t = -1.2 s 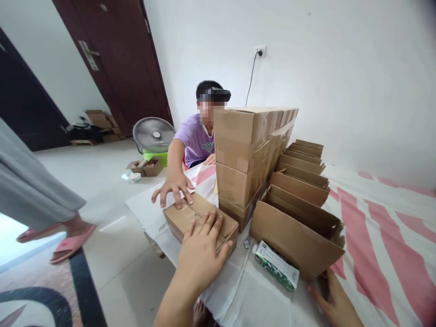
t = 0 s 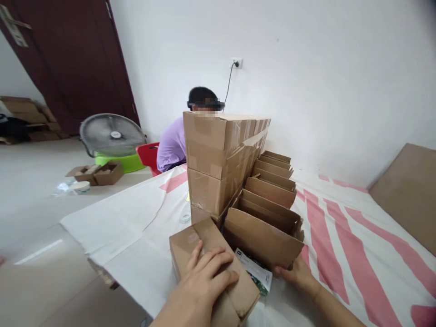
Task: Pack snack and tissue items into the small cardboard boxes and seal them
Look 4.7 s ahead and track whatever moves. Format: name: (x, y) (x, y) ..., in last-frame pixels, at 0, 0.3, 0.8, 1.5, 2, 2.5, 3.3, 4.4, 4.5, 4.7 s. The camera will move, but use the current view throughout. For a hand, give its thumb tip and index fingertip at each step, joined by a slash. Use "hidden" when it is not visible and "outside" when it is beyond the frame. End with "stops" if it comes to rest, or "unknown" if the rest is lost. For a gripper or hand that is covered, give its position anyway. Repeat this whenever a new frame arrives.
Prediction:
small taped cardboard box: (213, 268) (215, 267) (218, 268) (216, 270) (215, 272) (210, 280) (304, 317) (311, 322) stops
open cardboard box: (264, 232) (266, 231) (269, 212) (268, 205) stops
green and white tissue pack: (255, 272) (255, 272) (255, 272) (249, 260) (254, 234) (257, 231) stops
left hand: (241, 310)/(239, 279) (233, 286)/(243, 278) (240, 296)/(246, 278) (249, 313)/(248, 277) (247, 314)/(248, 275) (221, 274)/(232, 247) (261, 304)/(273, 293) (269, 302)/(274, 298) stops
right hand: (276, 266)/(280, 238) (279, 258)/(282, 231) (278, 234)/(285, 212) (265, 283)/(252, 270) (269, 250)/(255, 236) (244, 312)/(239, 267) outside outside outside outside

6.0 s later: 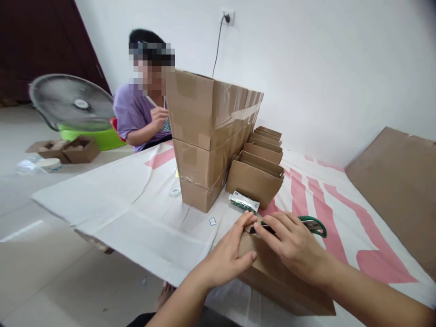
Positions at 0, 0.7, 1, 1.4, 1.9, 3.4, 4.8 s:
green utility knife: (296, 225) (301, 226) (302, 224) (298, 223) (307, 224) (306, 220) (357, 305)
left hand: (255, 255)/(252, 214) (254, 255)/(253, 216) (254, 254)/(252, 216) (254, 253)/(253, 215) (255, 255)/(255, 218) (258, 255)/(257, 219) (258, 258)/(261, 240)
right hand: (271, 237)/(256, 228) (272, 242)/(261, 232) (272, 237)/(260, 228) (268, 238)/(260, 232) (268, 245)/(264, 239) (270, 243)/(267, 240) (331, 278)/(325, 276)

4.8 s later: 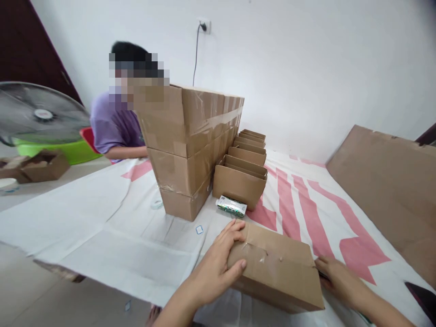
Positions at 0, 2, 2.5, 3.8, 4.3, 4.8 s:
green utility knife: (341, 292) (356, 304) stops
left hand: (244, 262)/(246, 243) (244, 257)/(248, 240) (243, 259)/(244, 236) (242, 263)/(243, 245) (241, 264)/(243, 243) (246, 296)/(250, 286)

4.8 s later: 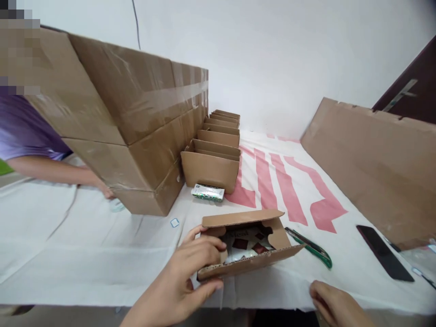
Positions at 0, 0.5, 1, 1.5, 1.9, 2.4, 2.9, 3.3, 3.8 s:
small taped cardboard box: (245, 247) (241, 246) (231, 241) (237, 250) (239, 255) (240, 252) (235, 247) (218, 230) (216, 212)
white snack pouches: (247, 247) (247, 247) (247, 247) (247, 247) (240, 251) (239, 236) (237, 238) (225, 204) (248, 162)
left hand: (219, 276)/(222, 267) (225, 275)/(236, 270) (199, 270)/(207, 269) (195, 272)/(214, 282) (192, 271)/(214, 282) (199, 272)/(216, 280) (198, 272)/(213, 277) (165, 236)/(181, 235) (179, 227)/(165, 212)
right hand: (320, 297)/(319, 308) (308, 236)/(299, 232) (265, 243)/(263, 236) (269, 243)/(263, 242) (275, 252)/(256, 247) (266, 239)/(251, 227) (258, 242)/(248, 233) (247, 196)/(251, 200) (267, 159)/(263, 161)

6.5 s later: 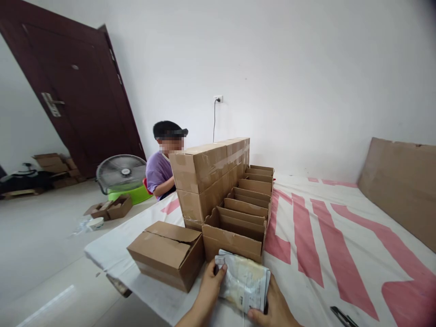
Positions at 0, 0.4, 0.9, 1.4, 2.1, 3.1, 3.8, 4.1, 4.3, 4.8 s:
small taped cardboard box: (233, 238) (238, 228) (243, 217) (244, 209) stops
white snack pouches: (243, 282) (246, 268) (250, 249) (238, 243) (241, 232) stops
small taped cardboard box: (166, 253) (166, 253) (166, 253) (166, 253) (166, 253) (175, 259) (261, 305) (260, 306) (259, 307) (261, 310)
left hand: (227, 263)/(224, 261) (232, 252)/(231, 248) (237, 239)/(234, 236) (227, 241)/(218, 230) (248, 249)/(241, 224) (171, 228)/(167, 224) (239, 267)/(238, 251) (229, 270)/(237, 252) (223, 268)/(235, 257) (221, 270)/(233, 259)
right hand: (251, 316)/(253, 269) (253, 291)/(255, 257) (256, 263)/(259, 245) (257, 264)/(263, 250) (259, 264)/(261, 249) (259, 265)/(258, 256) (299, 278)/(290, 261) outside/(271, 294) stops

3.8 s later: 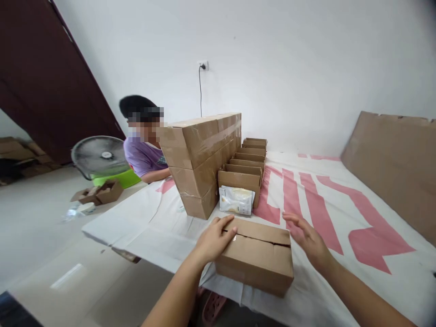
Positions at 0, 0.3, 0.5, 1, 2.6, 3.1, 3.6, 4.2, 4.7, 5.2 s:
green utility knife: (320, 252) (320, 252) (320, 252) (320, 252) hidden (338, 272) (277, 226) (268, 229) (334, 262) hidden
left hand: (236, 228)/(234, 217) (227, 231)/(233, 218) (222, 230)/(232, 222) (220, 232)/(230, 223) (212, 264)/(231, 233) (221, 253)/(231, 233) stops
right hand: (287, 231)/(279, 220) (270, 275)/(264, 245) stops

